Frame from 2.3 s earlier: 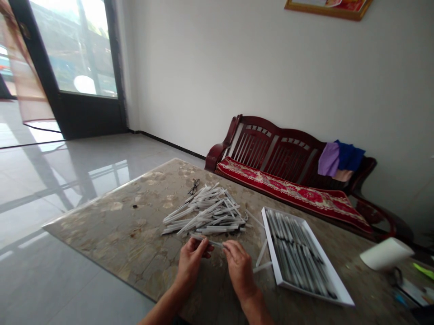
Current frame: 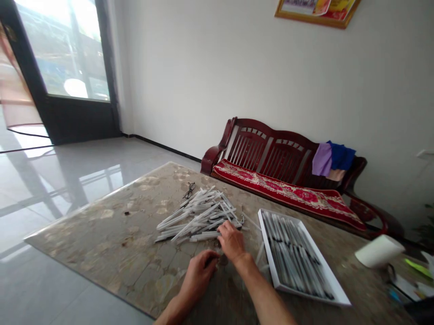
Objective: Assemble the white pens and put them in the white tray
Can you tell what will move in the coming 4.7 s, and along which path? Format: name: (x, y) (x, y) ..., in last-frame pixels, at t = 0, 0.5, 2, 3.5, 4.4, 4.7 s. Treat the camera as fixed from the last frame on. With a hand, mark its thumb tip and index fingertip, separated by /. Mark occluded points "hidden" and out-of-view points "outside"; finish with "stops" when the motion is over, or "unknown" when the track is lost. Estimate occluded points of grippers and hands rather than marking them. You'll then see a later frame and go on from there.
white pen: (205, 236) (204, 249) (200, 245) stops
left hand: (218, 260)/(221, 260) (211, 248)/(210, 253) (207, 244)/(205, 245) stops
right hand: (222, 236)/(217, 233) (225, 250)/(220, 250) (242, 240)/(240, 243) (226, 247)/(226, 244) (221, 248)/(222, 245) (221, 248)/(222, 246)

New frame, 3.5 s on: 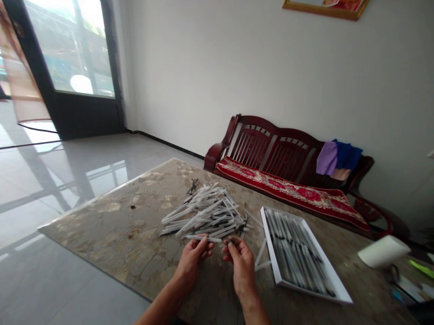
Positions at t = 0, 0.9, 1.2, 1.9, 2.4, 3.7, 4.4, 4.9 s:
white pen: (203, 237) (204, 238) (204, 238) (204, 239) (204, 238) (210, 244) (214, 246) (214, 246)
left hand: (210, 237)/(207, 237) (210, 239)/(207, 238) (210, 239)/(207, 238) (209, 240)/(207, 238) (210, 239)/(208, 238) (216, 243)/(212, 243) (219, 245)/(215, 246) (219, 245)/(215, 247)
right hand: (229, 242)/(229, 239) (224, 243)/(225, 240) (225, 243)/(225, 241) (226, 242)/(226, 241) (224, 247)/(226, 242) (228, 246)/(226, 258) (230, 247)/(226, 263) (228, 251)/(224, 263)

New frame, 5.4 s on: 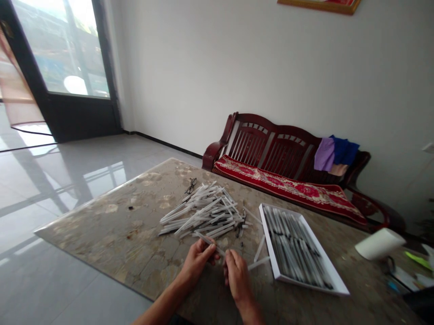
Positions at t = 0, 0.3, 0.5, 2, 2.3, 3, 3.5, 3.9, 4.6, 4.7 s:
white pen: (212, 245) (215, 245) (221, 250) (208, 238) (208, 238) (210, 240) (243, 235) (293, 219) hidden hidden
left hand: (218, 245)/(215, 246) (218, 246)/(215, 249) (217, 254)/(221, 246) (203, 234)/(202, 242) (203, 234)/(202, 243) (208, 239)/(207, 241) (222, 255)/(221, 246) (223, 262)/(228, 264) (218, 251)/(224, 251) (216, 253)/(223, 250)
right hand: (226, 249)/(225, 265) (232, 245)/(227, 266) (231, 253)/(228, 271) (230, 239)/(231, 239) (229, 240)/(231, 239) (228, 240)/(230, 243) (256, 229)/(250, 231) (291, 217)/(291, 220) (260, 244)/(254, 247) (260, 243)/(255, 247)

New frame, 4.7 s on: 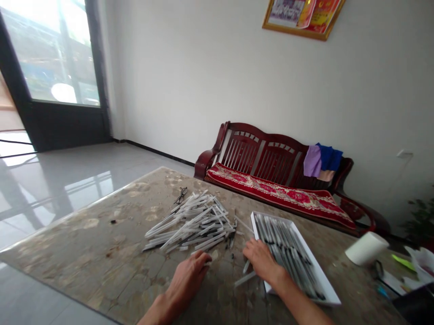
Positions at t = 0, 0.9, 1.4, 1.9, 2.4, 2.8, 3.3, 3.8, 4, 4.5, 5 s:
white pen: (248, 263) (169, 259) (164, 254) (184, 254) (189, 257) (189, 261) (198, 264) (192, 256) (194, 253) (196, 254) (197, 254)
thin pen refill: hidden hidden hidden (220, 262) (216, 268) (229, 256) (228, 266) hidden hidden hidden hidden
left hand: (205, 267)/(213, 263) (184, 263)/(185, 262) (182, 256)/(182, 259) (196, 252)/(192, 255) (202, 256)/(197, 257) (198, 259)/(195, 260) (205, 264)/(202, 264) (200, 256)/(198, 254) (203, 253)/(201, 251) stops
right hand: (251, 253)/(246, 258) (190, 240)/(183, 241) (193, 235)/(189, 237) (223, 262)/(217, 260) (223, 271)/(217, 275) (237, 253)/(233, 253) (220, 266)/(219, 264) (230, 245)/(227, 244) (230, 248)/(226, 246) (219, 254)/(219, 254) (218, 256)/(216, 255)

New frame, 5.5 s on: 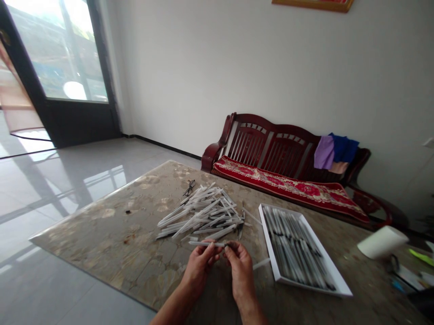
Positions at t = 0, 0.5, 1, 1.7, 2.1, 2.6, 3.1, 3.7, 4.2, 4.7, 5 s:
white pen: (207, 244) (209, 244) (211, 245) (213, 246) (214, 247) (223, 242) (206, 238) (208, 234) (212, 234) (214, 237) (227, 241)
clear pen cap: hidden hidden hidden hidden hidden hidden (247, 224) (241, 229) (232, 236) (230, 237) (242, 233)
left hand: (216, 244)/(212, 243) (219, 246)/(216, 244) (222, 246)/(219, 245) (223, 247)/(219, 248) (223, 247)/(220, 249) (223, 249)/(221, 249) (213, 241)/(214, 238) (209, 231)/(209, 234) (213, 233)/(211, 236) (214, 239)/(213, 237) (222, 249)/(220, 236)
right hand: (227, 246)/(227, 244) (229, 248)/(227, 250) (230, 244)/(227, 254) (232, 245)/(227, 258) (232, 246)/(227, 261) (239, 242)/(235, 262) (245, 224)/(245, 224) (242, 224)/(241, 226) (229, 235)/(229, 235) (231, 236)/(230, 236) (239, 231)/(234, 234)

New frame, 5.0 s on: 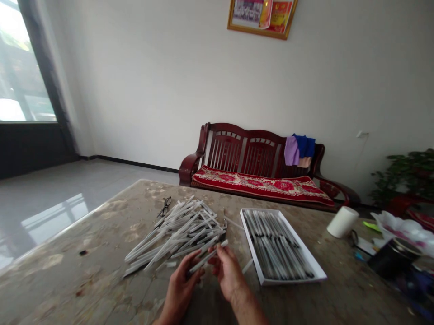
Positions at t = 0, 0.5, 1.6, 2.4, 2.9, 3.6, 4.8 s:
white pen: (208, 257) (279, 218) hidden hidden hidden hidden hidden
white pen barrel: hidden (203, 249) (195, 258) (182, 256) (185, 258) (187, 258) (184, 254)
thin pen refill: hidden hidden hidden hidden (237, 241) (224, 239) (229, 244)
left hand: (203, 268)/(201, 254) (205, 264)/(206, 264) (201, 259)/(202, 256) (188, 252)/(189, 254) (189, 254)/(191, 252) (195, 258)/(191, 252) (185, 249)/(187, 252)
right hand: (219, 243)/(216, 247) (275, 216)/(275, 222) (217, 256)/(211, 257) (231, 244)/(228, 241) (238, 244)/(233, 238) (222, 251)/(223, 240) (233, 244)/(230, 245)

